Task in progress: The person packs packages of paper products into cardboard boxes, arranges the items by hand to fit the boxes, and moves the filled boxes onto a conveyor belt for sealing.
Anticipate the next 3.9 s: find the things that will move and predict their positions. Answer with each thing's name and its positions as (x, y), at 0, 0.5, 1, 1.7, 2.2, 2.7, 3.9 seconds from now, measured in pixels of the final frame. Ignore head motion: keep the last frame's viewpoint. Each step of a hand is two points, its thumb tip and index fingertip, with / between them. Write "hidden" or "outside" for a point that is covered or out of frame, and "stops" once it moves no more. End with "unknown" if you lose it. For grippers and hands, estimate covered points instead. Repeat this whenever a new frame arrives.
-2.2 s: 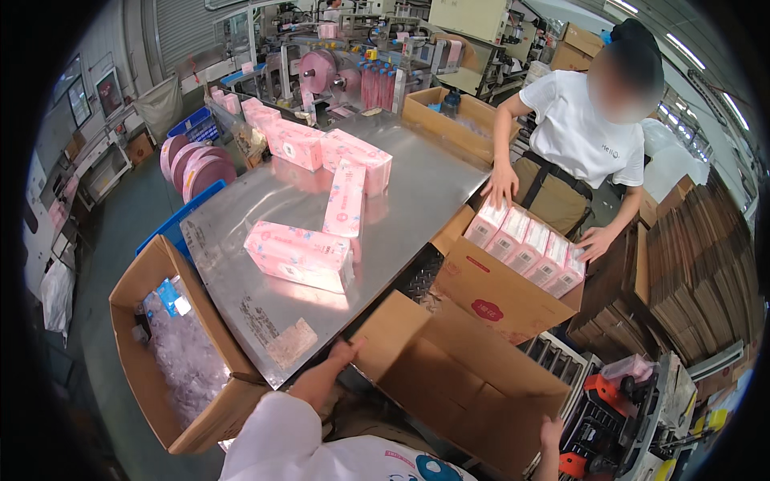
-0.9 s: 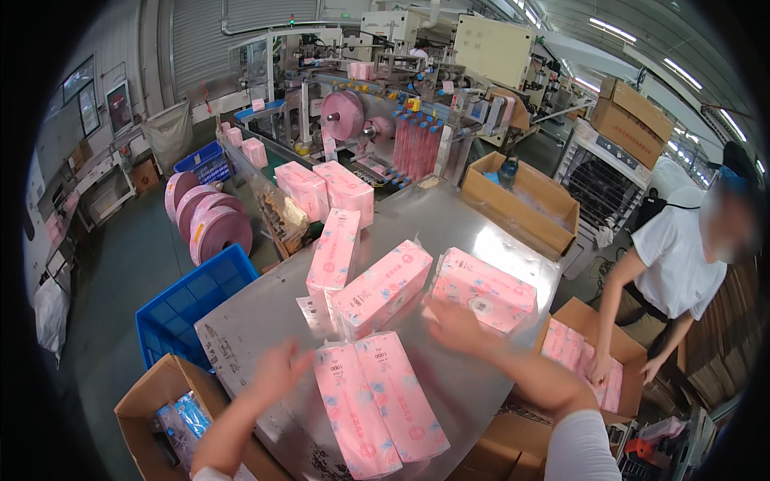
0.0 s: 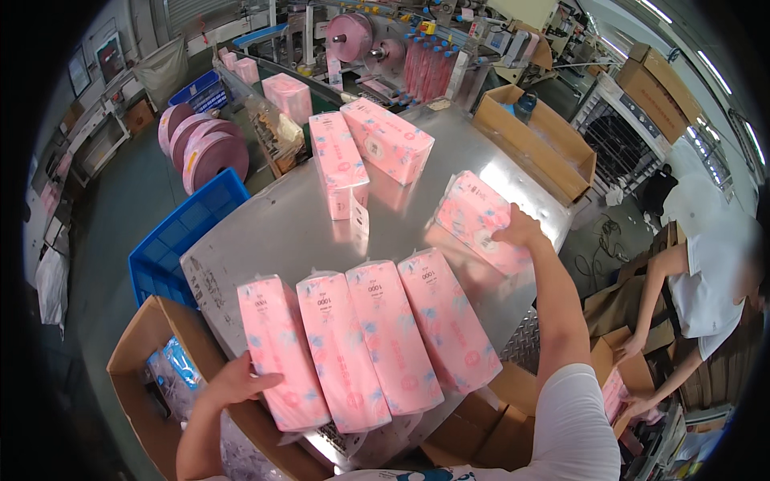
pink tissue pack: (342, 351) (328, 360) (524, 416) (485, 425) (485, 425) hidden hidden
pink tissue pack: (393, 337) (385, 356) (557, 426) (491, 436) (491, 436) hidden hidden
pink tissue pack: (484, 222) (495, 347) (627, 442) (542, 447) (521, 454) hidden hidden
pink tissue pack: (449, 320) (437, 352) (586, 436) (514, 444) (507, 447) hidden hidden
pink tissue pack: (283, 351) (276, 359) (480, 399) (477, 413) (477, 413) hidden hidden
pink tissue pack: (338, 162) (338, 162) (338, 162) (338, 162) (338, 162) (338, 162) (324, 359)
pink tissue pack: (387, 139) (387, 139) (387, 139) (387, 139) (387, 139) (387, 139) (438, 234)
left hand: (279, 376)/(266, 358) (264, 332)/(282, 337) (454, 445)/(463, 424) (247, 399)/(235, 383) (274, 433)/(274, 434) (209, 447)/(217, 440) (345, 389)/(296, 342)
right hand: (492, 242)/(508, 210) (487, 323)/(471, 332) (589, 469)/(592, 446) (504, 438)/(527, 426) (503, 428)/(517, 411) (482, 384)/(491, 382) (465, 260)/(478, 224)

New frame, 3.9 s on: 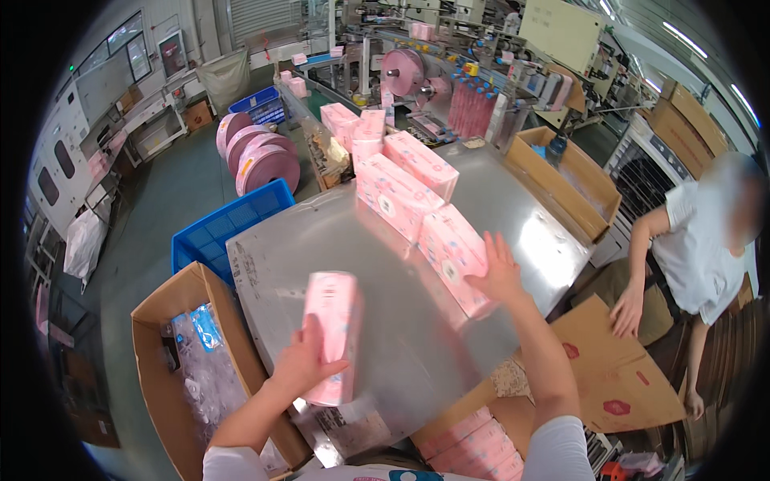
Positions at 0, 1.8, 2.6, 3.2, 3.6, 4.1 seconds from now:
pink tissue pack: (330, 337) (273, 347) (287, 338) (474, 382) (486, 432) (458, 430)
pink tissue pack: (457, 259) (331, 344) (339, 353) (505, 426) (491, 454) (463, 450)
pink tissue pack: (397, 196) (397, 196) (376, 335) (550, 458) (522, 480) (493, 477)
pink tissue pack: (421, 165) (421, 165) (418, 328) (579, 480) outside outside
pink tissue pack: (368, 138) (387, 179) (448, 319) outside outside outside
left hand: (341, 367)/(310, 319) (316, 316)/(305, 293) (281, 328)/(291, 334) (440, 409)/(458, 388) (465, 443)/(478, 419) (482, 444)/(510, 419)
right hand: (471, 277)/(486, 248) (375, 179)/(414, 166) (462, 313)/(459, 316) outside outside (513, 464)/(535, 465)

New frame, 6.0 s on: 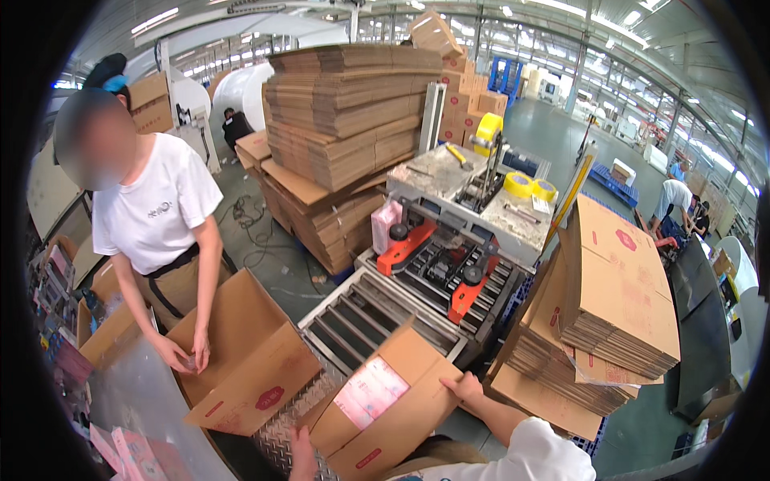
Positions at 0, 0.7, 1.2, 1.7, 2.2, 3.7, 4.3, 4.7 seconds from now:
brown cardboard box: (379, 406) (344, 366) (355, 371) (396, 286) (425, 257) hidden hidden hidden
brown cardboard box: hidden hidden hidden hidden hidden (510, 442) (340, 439) (334, 444)
left hand: (301, 427)/(297, 421) (270, 397)/(274, 398) (327, 430)/(304, 438) (359, 331)/(333, 335) (390, 349)/(389, 354) (288, 466)/(247, 442) outside/(292, 467) outside
right hand: (435, 380)/(460, 373) (398, 344)/(413, 334) (401, 335)/(414, 322) (402, 291)/(401, 270) (462, 308)/(452, 300) unknown

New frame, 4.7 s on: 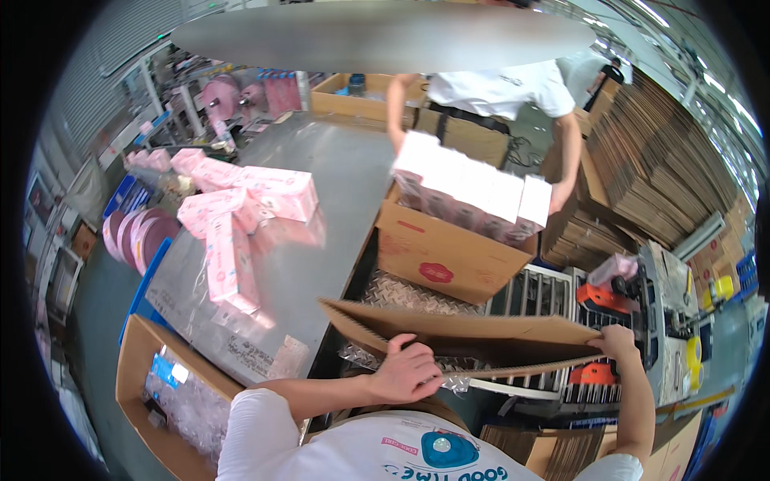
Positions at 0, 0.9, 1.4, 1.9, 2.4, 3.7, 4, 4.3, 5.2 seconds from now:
brown cardboard box: (463, 340) (479, 336) (421, 314) (521, 342) (462, 326) (414, 331) (425, 335) (425, 312) (425, 312)
pink tissue pack: (231, 265) (231, 265) (231, 265) (231, 265) (231, 265) (231, 265) (231, 265) (210, 253) (155, 263)
pink tissue pack: hidden hidden hidden hidden (211, 216) (211, 216) (211, 216) (211, 216) (184, 266)
left hand: (440, 380)/(435, 376) (478, 282)/(464, 262) (355, 289)/(349, 268) (359, 301)/(375, 310) (372, 328)/(379, 332) (311, 353)/(317, 353) (334, 378)/(336, 386) (252, 297)/(235, 278) (179, 275)/(157, 267)
right hand: (590, 345)/(603, 341) (528, 350)/(544, 328) (501, 363)/(492, 370) (490, 350)/(491, 354) (535, 351)/(549, 343) (508, 354)/(506, 356) (517, 342)/(516, 341) (436, 278)/(435, 270) (213, 217)/(212, 201)

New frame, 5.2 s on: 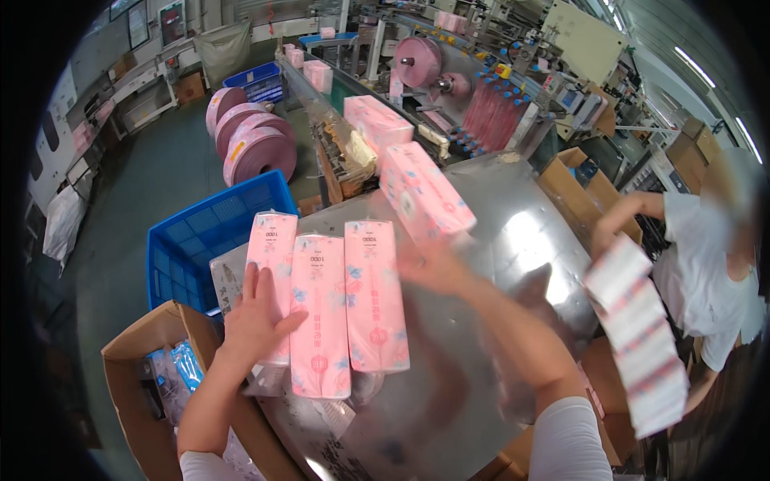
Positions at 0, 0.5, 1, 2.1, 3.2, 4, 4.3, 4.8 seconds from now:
pink tissue pack: (269, 283) (280, 279) (277, 283) (469, 459) (467, 460) hidden hidden hidden
pink tissue pack: (320, 315) (330, 309) (330, 306) (483, 476) (475, 478) hidden hidden hidden
pink tissue pack: (375, 296) (375, 296) (383, 300) outside outside hidden hidden hidden
pink tissue pack: (426, 195) (426, 195) (434, 306) outside outside hidden hidden hidden
pink tissue pack: (378, 125) (414, 177) (477, 294) outside outside hidden hidden hidden
small clear plastic packet: hidden hidden hidden hidden hidden (227, 455) (455, 472) hidden
left hand: (302, 320)/(266, 271) (308, 313)/(267, 267) (279, 282)/(285, 287) outside/(463, 475) (286, 445)/(288, 443) (238, 466)/(246, 460) (452, 476)/(455, 466) (451, 415)/(435, 394)
right hand: (404, 266)/(410, 232) (434, 221)/(450, 192) (481, 287)/(477, 277) outside (496, 443)/(503, 441) (480, 468)/(476, 461) (474, 472)/(468, 464) outside

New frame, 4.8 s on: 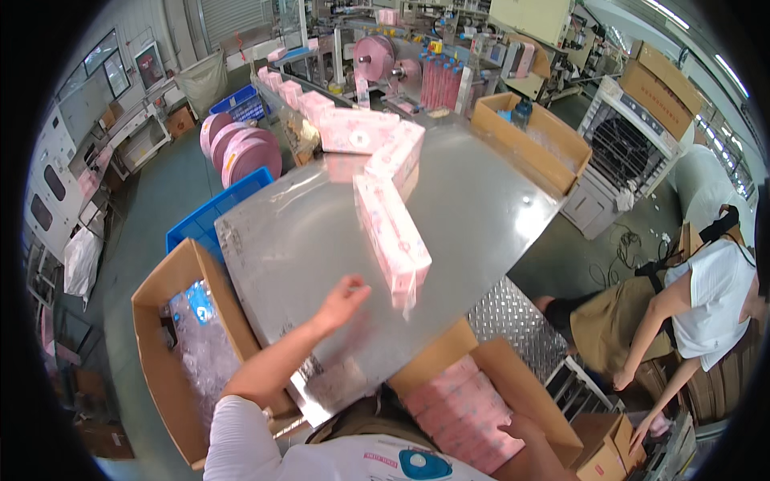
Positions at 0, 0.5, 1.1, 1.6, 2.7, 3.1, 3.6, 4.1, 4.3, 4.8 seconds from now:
brown cardboard box: (481, 403) (481, 403) (481, 403) (481, 403) (481, 403) (481, 403) (481, 403) (481, 403) (481, 403) (496, 440)
pink tissue pack: (391, 234) (391, 234) (391, 234) (391, 234) (365, 281) (515, 391) (502, 435) (482, 434) (493, 441) (493, 441)
pink tissue pack: (397, 154) (389, 148) (418, 202) (403, 271) (406, 276) (542, 420) (520, 457) (498, 455) (510, 460) (510, 460)
pink tissue pack: (357, 131) (357, 141) (275, 234) (313, 279) (322, 279) (474, 357) (482, 411) (464, 412) (480, 426) (480, 426)
pink tissue pack: (316, 108) (316, 108) (316, 108) (337, 153) (279, 247) (439, 308) (473, 389) (449, 391) (461, 395) (474, 421)
pink tissue pack: hidden (294, 89) (294, 89) (294, 89) (416, 246) (579, 440) (549, 477) (519, 473) (527, 471) outside
left hand: (367, 289)/(361, 280) (362, 162)/(351, 141) (255, 235)/(264, 213) (321, 185)/(328, 148) (281, 258)/(291, 266) (407, 340)/(421, 323) (444, 404)/(461, 378) (470, 412)/(491, 380) (446, 406)/(452, 382) (423, 433)/(435, 412)
right hand: (498, 419)/(504, 409) (392, 170)/(411, 160) (426, 237)/(427, 197) (387, 161)/(395, 142) (447, 261)/(436, 265) (562, 452)/(566, 431) outside/(548, 476) (509, 430)/(534, 427) (543, 457)/(558, 448) outside

